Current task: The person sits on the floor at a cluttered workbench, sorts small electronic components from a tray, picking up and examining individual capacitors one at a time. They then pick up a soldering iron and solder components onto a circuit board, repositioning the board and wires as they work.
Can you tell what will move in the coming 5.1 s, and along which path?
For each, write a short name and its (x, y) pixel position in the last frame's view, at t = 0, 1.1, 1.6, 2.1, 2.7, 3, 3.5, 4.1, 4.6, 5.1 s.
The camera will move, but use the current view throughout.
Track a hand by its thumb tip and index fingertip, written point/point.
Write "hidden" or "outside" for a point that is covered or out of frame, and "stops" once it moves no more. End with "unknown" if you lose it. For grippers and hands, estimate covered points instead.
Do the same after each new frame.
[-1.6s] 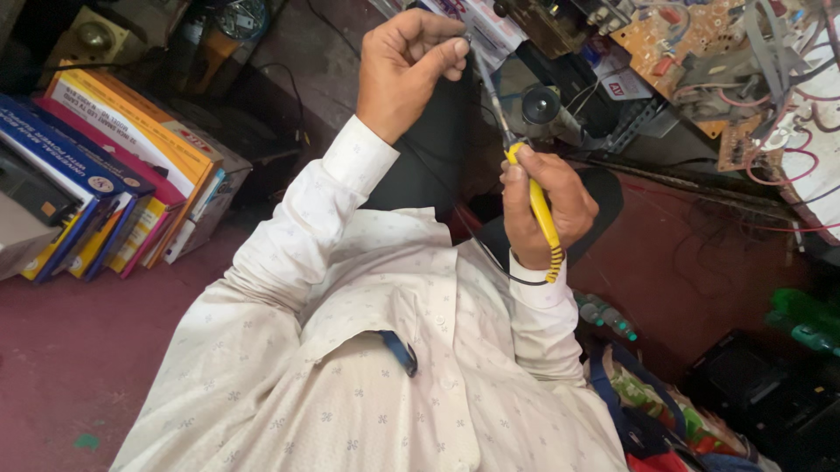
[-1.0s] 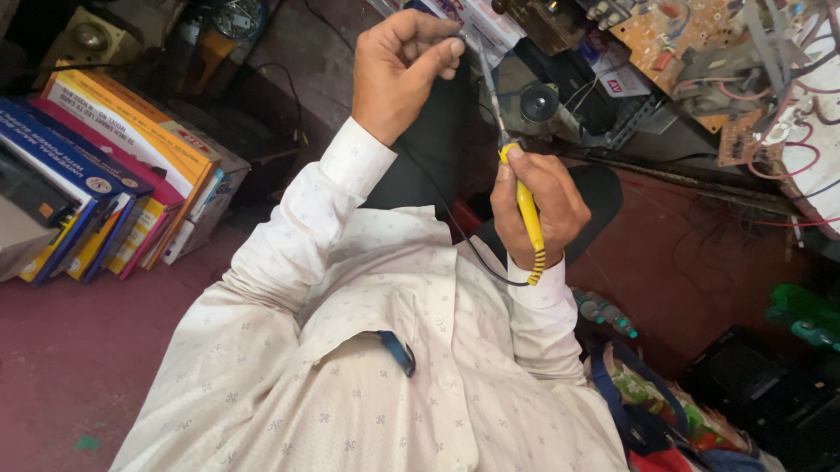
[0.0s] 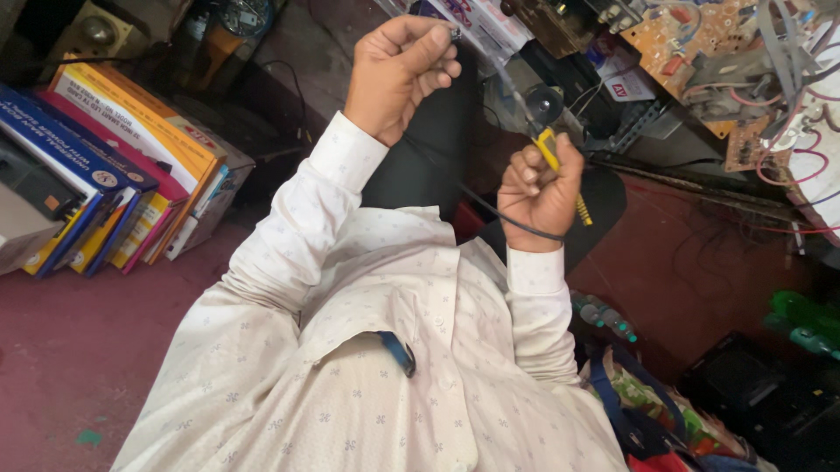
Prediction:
yellow-handled soldering iron: (545, 143) (534, 140) (567, 173) (733, 236) (616, 220) outside outside outside (536, 22) (519, 54)
small black electronic component: (454, 33) (459, 36) (456, 43) (464, 56) (436, 26) (422, 11) outside outside outside outside
left hand: (437, 33)/(447, 31) (442, 37)/(454, 29) (437, 46)/(445, 37) (449, 56)/(446, 60) (488, 57)/(493, 43) (408, 19)/(414, 5) outside outside outside outside
right hand: (570, 138)/(548, 140) (555, 134)/(536, 142) (590, 173)/(570, 191) (750, 267)/(741, 250) (645, 234)/(642, 217) outside outside outside (576, 11)/(543, 13) (546, 45)/(515, 50)

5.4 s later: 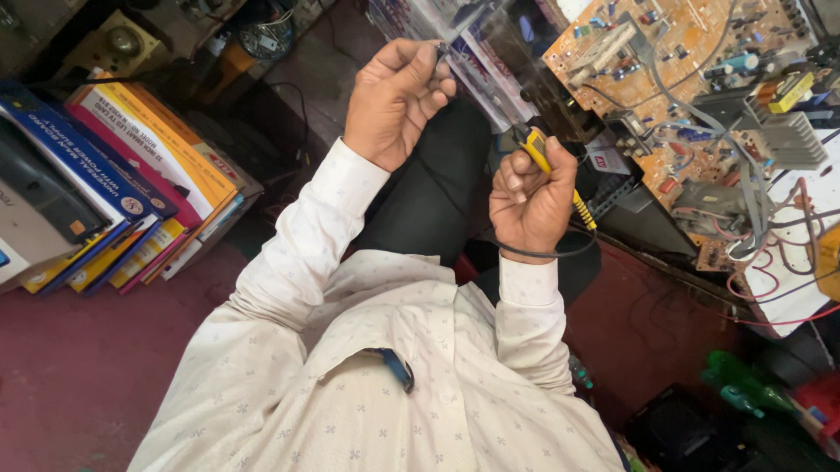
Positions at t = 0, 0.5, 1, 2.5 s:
yellow-handled soldering iron: (535, 146) (534, 145) (532, 147) (588, 220)
small black electronic component: (442, 50) (439, 54) (439, 55) (450, 69)
left hand: (423, 52)/(433, 51) (421, 50)/(424, 62) (423, 51)/(423, 63) (433, 64)/(433, 71)
right hand: (559, 142)/(534, 138) (558, 143)/(534, 139) (555, 144)/(533, 146) (614, 214)/(596, 212)

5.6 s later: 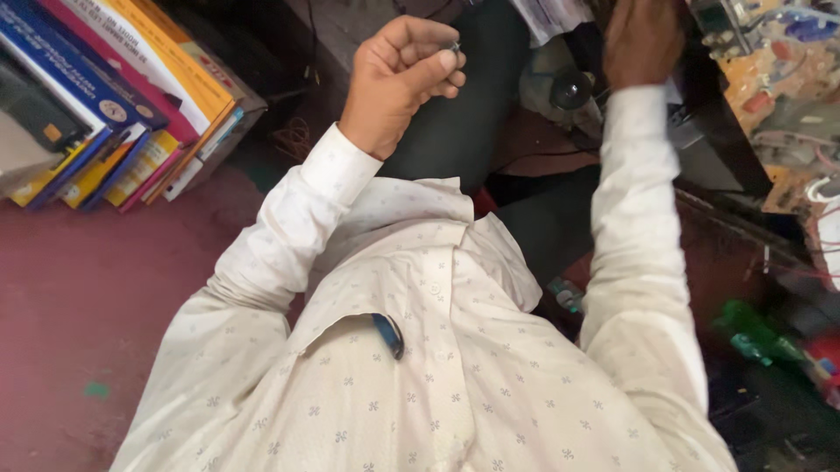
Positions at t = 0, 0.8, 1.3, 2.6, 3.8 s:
small black electronic component: (455, 49) (476, 64) (478, 71) (484, 73) (487, 66)
left hand: (445, 57)/(452, 36) (467, 63)/(478, 53) (468, 67)/(480, 60) (471, 67)/(485, 63) (477, 68)/(485, 56)
right hand: outside (493, 80)/(498, 68) (488, 81)/(495, 74) (505, 82)/(502, 80) (503, 86)/(502, 80)

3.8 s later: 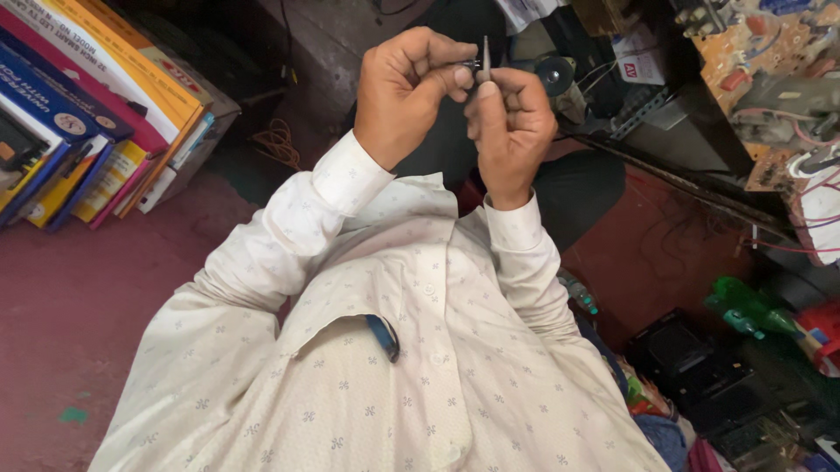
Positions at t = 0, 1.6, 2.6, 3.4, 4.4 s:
small black electronic component: (471, 66) (459, 52) (570, 141) (593, 140) (602, 140)
left hand: (461, 68)/(469, 56) (452, 59)/(453, 48) (541, 140)/(558, 123) (580, 130)/(587, 128) (595, 127)/(594, 128)

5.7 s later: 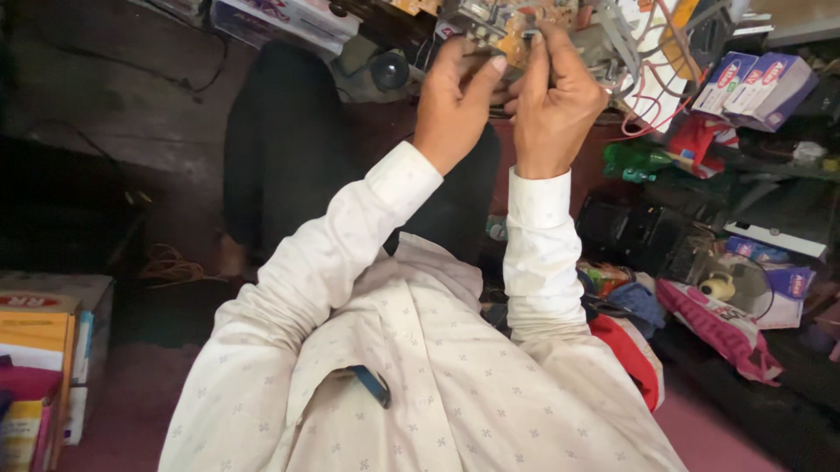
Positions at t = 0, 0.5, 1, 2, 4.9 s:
large orange and green circuit board: (551, 20) (539, 15) (535, 16) (550, 32) outside
left hand: (503, 57)/(495, 37) (499, 50)/(499, 42) (500, 50)/(501, 40) (477, 88)/(471, 68) unknown
right hand: (537, 40)/(534, 19) (531, 40)/(537, 20) (536, 39)/(536, 13) (536, 63)/(548, 33) (708, 8)/outside

